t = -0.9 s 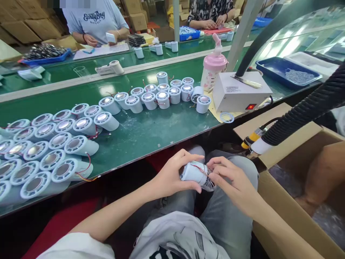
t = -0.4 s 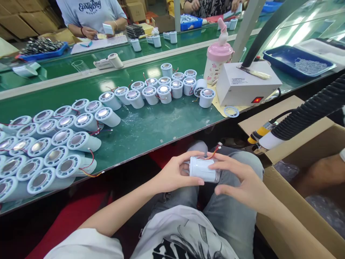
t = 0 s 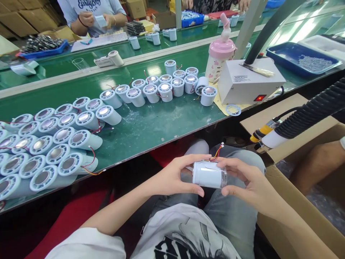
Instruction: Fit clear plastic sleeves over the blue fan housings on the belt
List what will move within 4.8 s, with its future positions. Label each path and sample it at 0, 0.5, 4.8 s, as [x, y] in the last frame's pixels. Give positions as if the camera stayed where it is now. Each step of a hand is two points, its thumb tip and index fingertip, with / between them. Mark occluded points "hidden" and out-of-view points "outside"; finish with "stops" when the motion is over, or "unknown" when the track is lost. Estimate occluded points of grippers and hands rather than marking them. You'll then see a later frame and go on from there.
light blue fan housing: [207, 175] [208, 177] [152, 151]
clear plastic sleeve: [217, 176] [217, 178] [231, 181]
left hand: [206, 199]/[212, 158] [205, 202]/[214, 160] [149, 134]/[165, 144]
right hand: [219, 189]/[217, 167] [223, 177]/[217, 166] [244, 177]/[224, 170]

